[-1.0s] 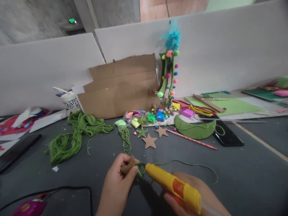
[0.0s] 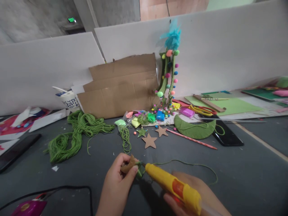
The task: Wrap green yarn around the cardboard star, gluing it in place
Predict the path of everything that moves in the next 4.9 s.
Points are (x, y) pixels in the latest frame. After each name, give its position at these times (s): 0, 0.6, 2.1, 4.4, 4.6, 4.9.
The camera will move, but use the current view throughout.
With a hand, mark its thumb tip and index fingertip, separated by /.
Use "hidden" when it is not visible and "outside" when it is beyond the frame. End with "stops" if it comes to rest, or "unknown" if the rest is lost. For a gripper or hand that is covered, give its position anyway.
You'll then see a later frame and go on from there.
cardboard star partly wrapped in green yarn: (131, 165) (130, 164) (145, 184) hidden hidden (145, 181)
yellow hot glue gun: (172, 184) (175, 189) (154, 209) stops
long strand of green yarn: (189, 164) (189, 164) (198, 171) (202, 168) stops
left hand: (137, 165)/(136, 166) (135, 162)/(133, 163) (154, 184)/(150, 182) unknown
right hand: (169, 194)/(171, 197) (165, 199)/(173, 203) (163, 196)/(160, 205) (167, 199)/(168, 195) (162, 200)/(165, 196) (162, 193)/(159, 201)

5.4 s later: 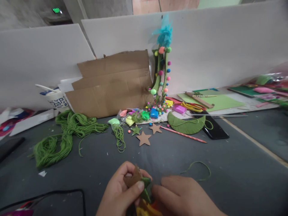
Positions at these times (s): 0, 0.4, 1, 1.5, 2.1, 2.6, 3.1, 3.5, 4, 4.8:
cardboard star partly wrapped in green yarn: (138, 181) (119, 160) (119, 160) (125, 165) (125, 166) (125, 166) (126, 166) (126, 166) (125, 165) (123, 163)
yellow hot glue gun: (148, 209) (148, 209) (155, 199) (167, 181) (168, 182) (168, 182) (167, 181) (168, 182) (167, 181) (151, 194)
left hand: (147, 179)/(142, 180) (128, 159)/(125, 159) (126, 158)/(124, 159) (132, 164)/(130, 164) (132, 165)/(129, 165) (132, 164)/(129, 165) (132, 164)/(129, 165) (132, 164)/(129, 165) (132, 164)/(130, 164) (129, 161)/(127, 161)
right hand: (157, 190)/(162, 204) (158, 189)/(154, 190) (157, 207)/(157, 203) (159, 195)/(162, 199) (165, 188)/(164, 192) (162, 192)/(164, 193) (162, 189)/(166, 194) (158, 190)/(166, 194) (160, 189)/(168, 196) unknown

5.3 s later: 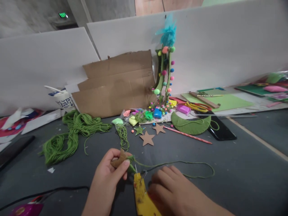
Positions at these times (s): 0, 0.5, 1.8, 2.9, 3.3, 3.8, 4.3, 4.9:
cardboard star partly wrapped in green yarn: (123, 160) (140, 177) (149, 189) (143, 185) (142, 183) (144, 186) (152, 200) (144, 185)
yellow hot glue gun: (145, 200) (171, 212) stops
long strand of green yarn: (180, 161) (194, 170) (201, 163) (196, 165) (196, 167) (197, 166) (201, 164) (198, 165)
left hand: (131, 158)/(128, 159) (148, 176)/(142, 176) (156, 198)/(151, 190) unknown
right hand: (155, 198)/(153, 194) (159, 188)/(157, 195) (163, 187)/(160, 188) (161, 187)/(161, 202) (163, 197)/(159, 201) (161, 188)/(153, 183) (165, 187)/(162, 193) (163, 192)/(162, 201)

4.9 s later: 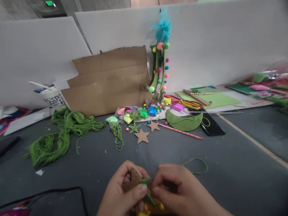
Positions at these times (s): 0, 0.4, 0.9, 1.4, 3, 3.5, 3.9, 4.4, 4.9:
cardboard star partly wrapped in green yarn: (138, 183) (135, 181) (142, 192) (137, 182) (143, 198) (141, 193) (140, 189) (139, 184) (121, 162)
yellow hot glue gun: (152, 208) (152, 208) (152, 208) (152, 208) (152, 208) (152, 208) (152, 208) (152, 208) (139, 199)
long strand of green yarn: (190, 160) (188, 162) (192, 160) (189, 161) (191, 160) (196, 162) (195, 162) (192, 164) (171, 161)
left hand: (149, 185)/(143, 183) (147, 183)/(143, 182) (156, 203)/(147, 194) (150, 182)/(141, 183) (155, 202)/(156, 202) unknown
right hand: (156, 189)/(156, 198) (157, 185)/(158, 199) (154, 188)/(156, 191) (154, 181)/(150, 188) (157, 192)/(158, 194) (156, 194)/(157, 193) (152, 190)/(155, 191) (155, 188)/(151, 199) (153, 194)/(151, 192)

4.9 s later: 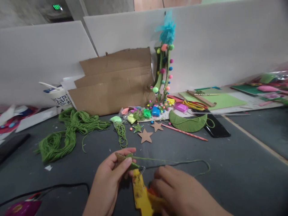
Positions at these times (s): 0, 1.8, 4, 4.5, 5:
cardboard star partly wrapped in green yarn: (126, 160) (127, 165) (127, 165) (117, 154) (124, 161)
yellow hot glue gun: (143, 196) (170, 181) hidden hidden (141, 198)
long strand of green yarn: (176, 162) (176, 162) (176, 162) (169, 158) (173, 160)
left hand: (133, 157)/(134, 152) (135, 163)/(137, 162) (134, 163)/(136, 163) (125, 151)/(124, 149) (133, 162)/(132, 157)
right hand: (156, 192)/(155, 190) (160, 189)/(164, 198) unknown

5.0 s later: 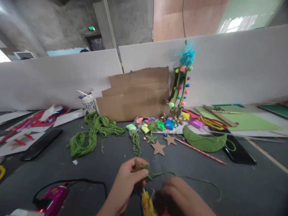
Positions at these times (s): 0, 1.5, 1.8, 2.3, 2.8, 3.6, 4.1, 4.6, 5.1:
cardboard star partly wrapped in green yarn: (141, 169) (166, 166) (170, 171) (168, 166) (166, 157) (162, 155) (171, 169) (165, 156) (164, 157)
long strand of green yarn: (189, 178) (179, 171) (177, 177) (175, 171) (173, 158) (171, 159) (203, 193) (171, 160) (175, 162)
left hand: (149, 170)/(148, 166) (172, 173)/(178, 171) (177, 183)/(180, 185) (177, 178)/(180, 174) (177, 159)/(173, 152) (173, 154)/(172, 153) (183, 174)/(181, 175) (171, 152)/(170, 151) (175, 158)/(175, 160)
right hand: (165, 206)/(161, 202) (190, 174)/(192, 190) (187, 175)/(187, 182) (180, 168)/(173, 167) (178, 158)/(175, 161) (181, 159)/(174, 165) (185, 165)/(183, 170) (182, 165)/(177, 171) (184, 162)/(183, 174)

